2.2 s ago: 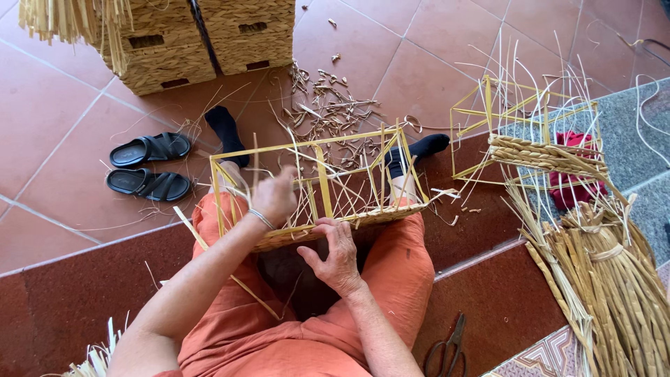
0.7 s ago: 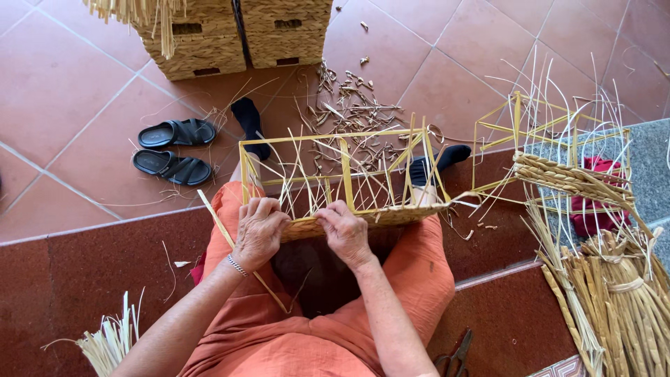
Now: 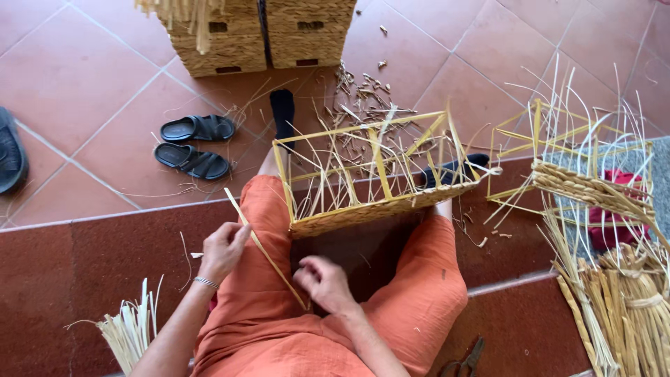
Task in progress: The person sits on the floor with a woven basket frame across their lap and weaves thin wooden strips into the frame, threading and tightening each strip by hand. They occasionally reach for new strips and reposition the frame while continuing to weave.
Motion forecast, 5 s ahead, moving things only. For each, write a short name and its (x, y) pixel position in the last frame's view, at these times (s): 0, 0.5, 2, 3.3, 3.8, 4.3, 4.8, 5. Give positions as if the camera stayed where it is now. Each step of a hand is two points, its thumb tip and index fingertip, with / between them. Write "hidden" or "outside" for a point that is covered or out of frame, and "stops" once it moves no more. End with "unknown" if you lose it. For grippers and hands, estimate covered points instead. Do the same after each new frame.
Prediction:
long dried weaving strip: (262, 248) (235, 234) (317, 233) (314, 256) (309, 259) (301, 230) stops
left hand: (253, 224)/(246, 227) (215, 223)/(219, 219) (301, 214)/(305, 205) (303, 220)/(309, 215) (301, 211)/(302, 207) (298, 212)/(305, 211) (297, 206)/(305, 205) (295, 205)/(300, 204)
right hand: (302, 275)/(306, 262) (338, 262)/(340, 259) (319, 237)/(318, 230) (304, 220)/(302, 233) (308, 228)/(313, 225) (307, 226)/(298, 218) stops

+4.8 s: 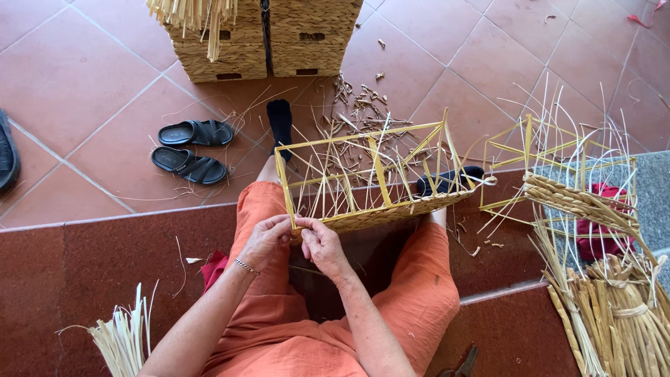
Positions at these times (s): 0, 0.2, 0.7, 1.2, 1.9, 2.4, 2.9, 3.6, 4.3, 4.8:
long dried weaving strip: (299, 235) (299, 234) (300, 239) (302, 238) (316, 271) (411, 277) (325, 277) (291, 289) (286, 251) (291, 241)
left hand: (295, 213)/(303, 211) (293, 211)/(298, 210) (286, 237)/(288, 228) (290, 230)/(286, 219) (296, 228)/(301, 223) (300, 236)/(305, 226) (295, 234)/(291, 219) (290, 230)/(296, 217) (295, 212)/(296, 204) (302, 207)/(301, 204)
right hand: (305, 232)/(295, 224) (306, 231)/(298, 222) (305, 235)/(309, 235) (307, 239)/(311, 243) (317, 280)/(318, 274) (439, 313)/(429, 289) (332, 279)/(327, 294) (305, 229)/(304, 230) stops

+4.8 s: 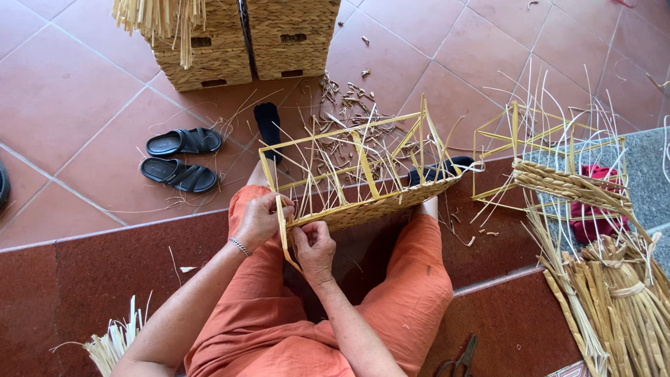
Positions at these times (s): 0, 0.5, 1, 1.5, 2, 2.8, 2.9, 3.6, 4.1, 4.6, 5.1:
long dried weaving strip: (285, 243) (294, 237) (295, 229) (305, 227) (306, 232) (319, 256) (313, 258) (293, 231) (296, 230) (298, 231) (313, 247)
left hand: (294, 209)/(293, 206) (300, 216)/(299, 212) (301, 210)/(304, 209) (300, 212)/(304, 211) (309, 218)/(314, 209) (290, 220)/(291, 214) (291, 222)/(292, 216) (286, 234)/(289, 218) (291, 225)/(288, 215) (292, 229)/(291, 222) (290, 229)/(294, 219)
right hand: (295, 227)/(303, 231) (297, 225)/(306, 231) (300, 214)/(307, 218) (304, 212)/(308, 212) (303, 214)/(304, 214) (340, 279)/(344, 268) (329, 260)/(331, 247) (302, 235)/(294, 225) (302, 239)/(307, 229) (301, 239)/(304, 234) (315, 253)/(319, 245)

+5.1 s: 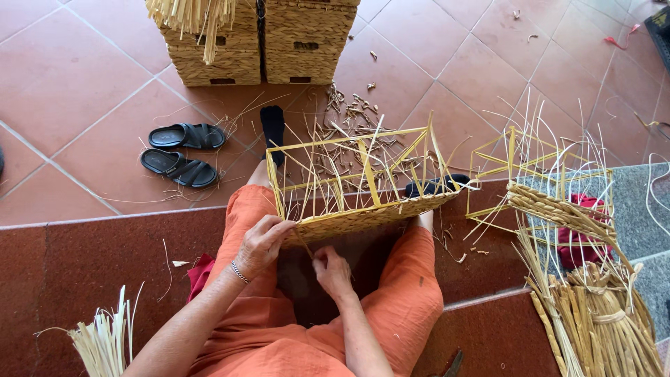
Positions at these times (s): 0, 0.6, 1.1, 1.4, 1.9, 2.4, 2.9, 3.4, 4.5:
long dried weaving strip: (309, 251) (318, 267) (419, 278) (341, 317) (255, 280) (264, 270) (299, 260) (270, 261) (290, 232)
left hand: (288, 231)/(293, 221) (289, 230)/(292, 222) (263, 226)/(266, 205) (269, 234)/(264, 215) (283, 225)/(287, 215) (291, 226)/(295, 220) (292, 227)/(293, 221) (295, 227)/(292, 223) (288, 226)/(293, 214)
right hand: (309, 258)/(314, 250) (329, 281)/(327, 284) (468, 324)/(457, 308) (368, 305)/(358, 315) (322, 246)/(316, 245) (296, 235)/(301, 240) (296, 235)/(303, 241) (295, 238)/(304, 235) (315, 242)/(317, 243)

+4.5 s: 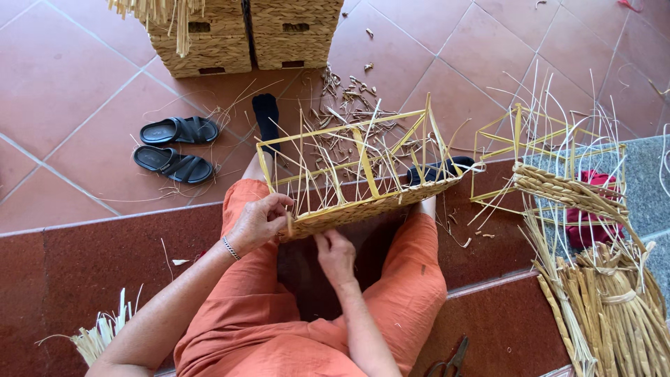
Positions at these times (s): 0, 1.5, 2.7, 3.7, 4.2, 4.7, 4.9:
long dried weaving strip: (290, 225) (361, 274) (355, 290) (305, 258) (285, 215) (303, 208) (308, 199)
left hand: (287, 220)/(292, 207) (286, 221)/(292, 205) (277, 214)/(279, 203) (257, 209)/(242, 182) (291, 200)/(294, 197) (300, 217)/(299, 208) (300, 217)/(297, 211)
right hand: (316, 234)/(318, 235) (409, 300)/(399, 296) (355, 267)/(349, 275) (306, 252)/(305, 267) (319, 224)/(318, 224) (303, 225)/(309, 232) (303, 224)/(311, 230)

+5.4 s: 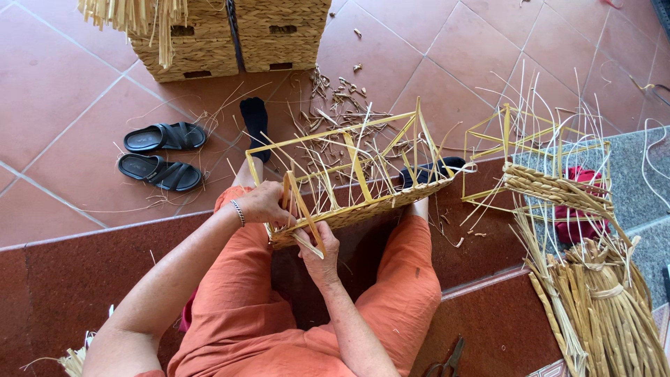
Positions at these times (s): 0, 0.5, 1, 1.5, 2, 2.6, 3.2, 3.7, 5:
long dried weaving strip: (303, 207) (291, 222) (297, 234) (369, 280) (370, 277) (350, 294) (346, 301) (338, 286) (283, 231)
left hand: (292, 223)/(290, 215) (291, 228)/(297, 221) (291, 212)/(293, 212) (281, 231)/(292, 229) (292, 222)/(291, 217) (283, 219)/(282, 221) (277, 235)/(275, 233) (272, 228)/(274, 220) (284, 211)/(286, 206)
right hand: (296, 230)/(303, 230) (295, 237)/(304, 233) (323, 250)/(330, 253) (438, 321)/(446, 327) (310, 246)/(318, 236) (288, 263)/(299, 273) (283, 266)/(295, 275) (360, 306)/(355, 294) (304, 247)/(305, 239)

